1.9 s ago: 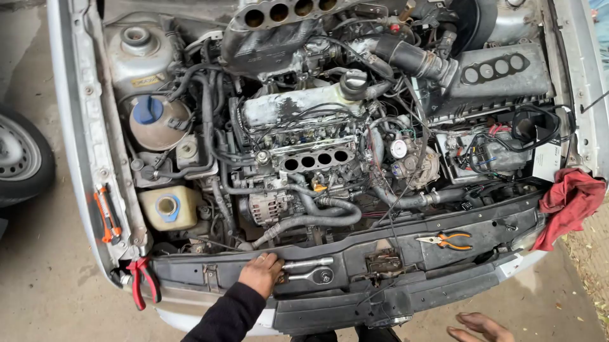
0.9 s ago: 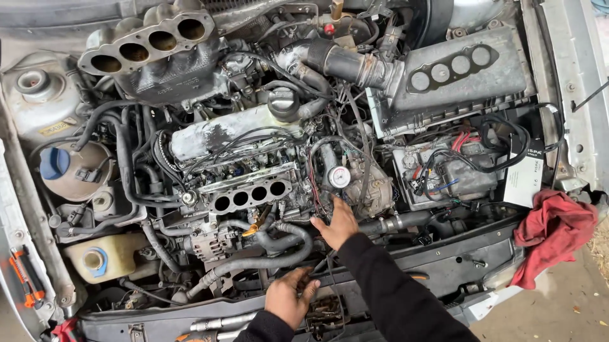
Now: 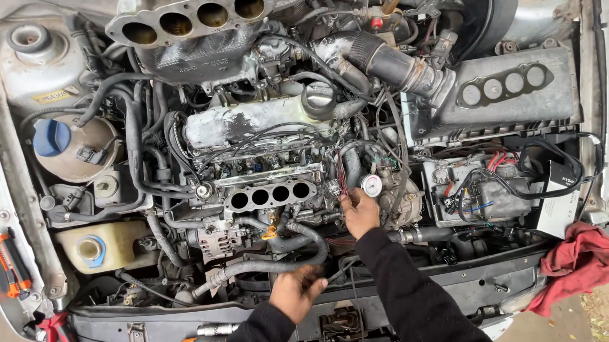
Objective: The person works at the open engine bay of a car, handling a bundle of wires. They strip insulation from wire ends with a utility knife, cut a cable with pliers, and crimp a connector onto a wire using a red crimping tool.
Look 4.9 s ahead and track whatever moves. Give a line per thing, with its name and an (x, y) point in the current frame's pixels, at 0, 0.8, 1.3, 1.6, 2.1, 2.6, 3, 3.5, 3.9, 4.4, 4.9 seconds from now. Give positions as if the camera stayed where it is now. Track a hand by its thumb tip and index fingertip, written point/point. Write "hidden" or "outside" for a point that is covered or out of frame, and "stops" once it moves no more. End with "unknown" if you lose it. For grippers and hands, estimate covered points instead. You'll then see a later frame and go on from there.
bundle of thin red and black wires with connector: (344, 184) (346, 183) (342, 182) (341, 181) (339, 189) (339, 201) (340, 203) (343, 207) (344, 207) (342, 210) (345, 205)
left hand: (324, 282)/(318, 271) (323, 184)/(315, 171) (320, 183)/(312, 170) (324, 186)/(310, 170) (327, 214)/(328, 204) (328, 219)/(327, 206) (329, 218)/(333, 218) (325, 217)/(329, 222) (334, 219)/(339, 222) (331, 223)/(330, 225) (334, 223)/(329, 219)
right hand: (344, 197)/(344, 198) (354, 192)/(348, 187) (355, 193)/(349, 189) (351, 197)/(347, 191) (352, 223)/(356, 212) (339, 239)/(333, 230) (340, 240)/(340, 232) (342, 242)/(344, 233) (342, 243)/(342, 233) (349, 243)/(349, 234) (355, 239)/(348, 231)

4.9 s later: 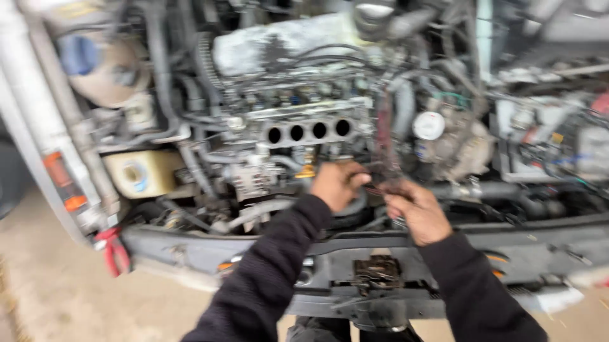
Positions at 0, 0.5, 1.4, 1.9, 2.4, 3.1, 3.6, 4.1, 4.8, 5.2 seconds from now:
orange and black utility knife: (65, 181) (65, 181) (247, 222) (352, 182) (359, 185) (366, 195) (377, 196) (380, 188) (382, 182) (385, 195)
bundle of thin red and black wires with connector: (384, 160) (398, 148) (397, 168) (396, 166) (394, 167) (395, 168) (399, 175) (402, 182) (398, 180) (396, 179)
left hand: (367, 179)/(362, 174) (102, 219)/(89, 222) (235, 221)/(248, 210) (348, 206)/(353, 180) (350, 197)/(355, 185) (360, 197)/(366, 190) (384, 211)/(377, 192) (395, 199)/(389, 187) (389, 190)/(382, 191) (395, 202)/(397, 205)
right hand: (389, 198)/(382, 189) (407, 181)/(407, 178) (407, 192)/(400, 193) (412, 192)/(402, 192) (409, 195)/(400, 194) (404, 201)/(407, 192) (413, 200)/(416, 195) (420, 207)/(410, 204) (414, 212)/(403, 211) (418, 212)/(408, 211)

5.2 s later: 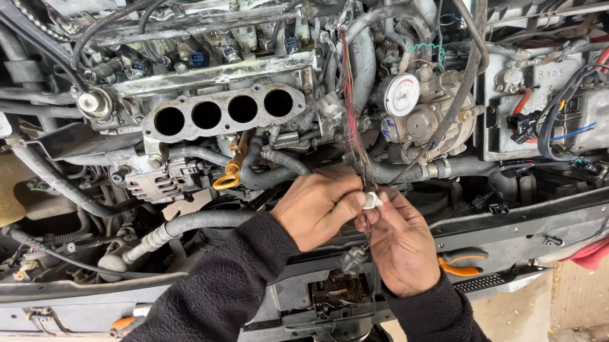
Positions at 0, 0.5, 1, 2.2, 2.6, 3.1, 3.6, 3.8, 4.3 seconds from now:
orange and black utility knife: (348, 195) (341, 169) (340, 172) (335, 176) (333, 183) (339, 188) (336, 192) (341, 194) (286, 167)
left hand: (360, 195)/(362, 195) (352, 165)/(343, 167) (350, 168)/(339, 172) (344, 172)/(337, 175) (349, 177)/(346, 173) (352, 198)/(359, 167) (353, 200)/(359, 174) (351, 203)/(356, 170) (312, 162)/(297, 138)
right hand: (386, 197)/(374, 196) (382, 196)/(367, 180) (382, 195)/(364, 184) (375, 198)/(360, 188) (376, 199)/(361, 187) (376, 198)/(364, 181) (371, 200)/(363, 178) (371, 198)/(360, 177) (371, 193)/(357, 178)

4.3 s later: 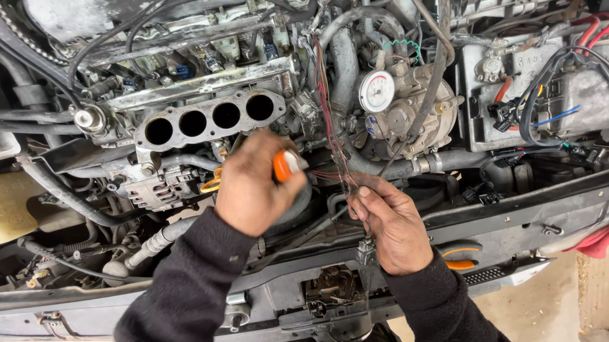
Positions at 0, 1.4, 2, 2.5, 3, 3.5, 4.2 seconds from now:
orange and black utility knife: (274, 169) (310, 157) (353, 129) (326, 176) (313, 170) (307, 176) (303, 190)
bundle of thin red and black wires with connector: (341, 160) (342, 149) (354, 102) (342, 125) (333, 136) stops
left hand: (299, 163)/(282, 141) (333, 164)/(332, 159) (373, 144)/(360, 138) (351, 160)/(347, 161) (333, 176)/(324, 164) (328, 185)/(323, 167) (322, 197)/(309, 188)
right hand: (362, 191)/(349, 177) (371, 186)/(360, 181) (335, 152)/(336, 153) (353, 172)/(357, 169) (343, 185)/(347, 176) (348, 182)/(352, 169) (354, 176)/(350, 168)

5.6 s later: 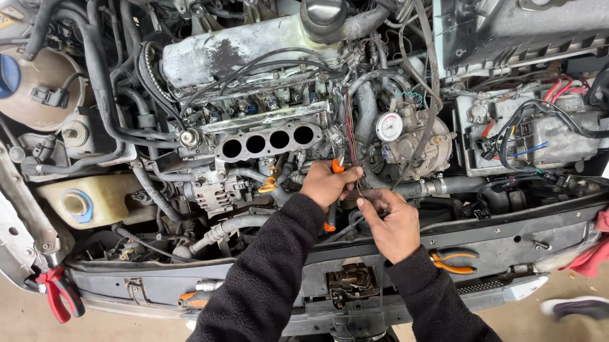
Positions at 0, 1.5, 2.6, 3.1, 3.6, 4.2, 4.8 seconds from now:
orange and black utility knife: (334, 191) (335, 203) (330, 202) (311, 236) (325, 195) (330, 200) (330, 203)
left hand: (359, 171)/(354, 179) (358, 193)/(353, 196) (352, 195)/(345, 193) (320, 237)/(314, 225) (351, 174)/(348, 180) (355, 183)/(354, 183) (356, 189)/(355, 185)
right hand: (360, 201)/(366, 195) (363, 213)/(365, 212) (362, 211)/(361, 212) (362, 212)/(364, 212) (354, 226)/(354, 209) (361, 212)/(359, 206) (365, 219)/(358, 210)

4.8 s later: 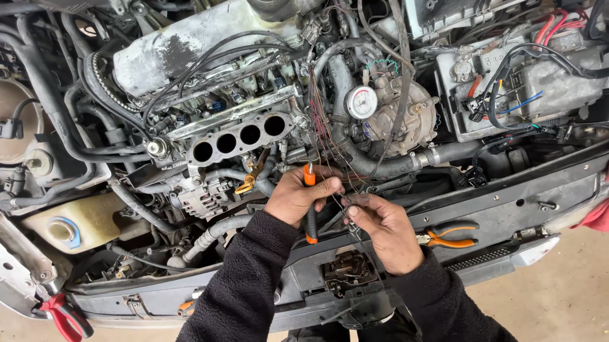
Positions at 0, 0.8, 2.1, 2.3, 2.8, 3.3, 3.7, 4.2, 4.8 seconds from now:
orange and black utility knife: (310, 200) (311, 200) (307, 199) (311, 200) (313, 202) (315, 200) (311, 200) (303, 200) (301, 192)
left hand: (336, 182)/(336, 177) (342, 187)/(334, 194) (336, 187)/(331, 191) (339, 187)/(335, 191) (331, 173)/(331, 181) (332, 174)/(335, 175) (331, 174)/(330, 183) (331, 199)/(318, 186) (329, 193)/(324, 176)
right hand: (351, 212)/(343, 202) (347, 196)/(343, 190) (493, 316)/(490, 294) (429, 277)/(436, 254) (348, 217)/(352, 215) (342, 201)/(337, 204) (342, 203)/(339, 201) (345, 204)/(348, 196) (346, 205)/(349, 198)

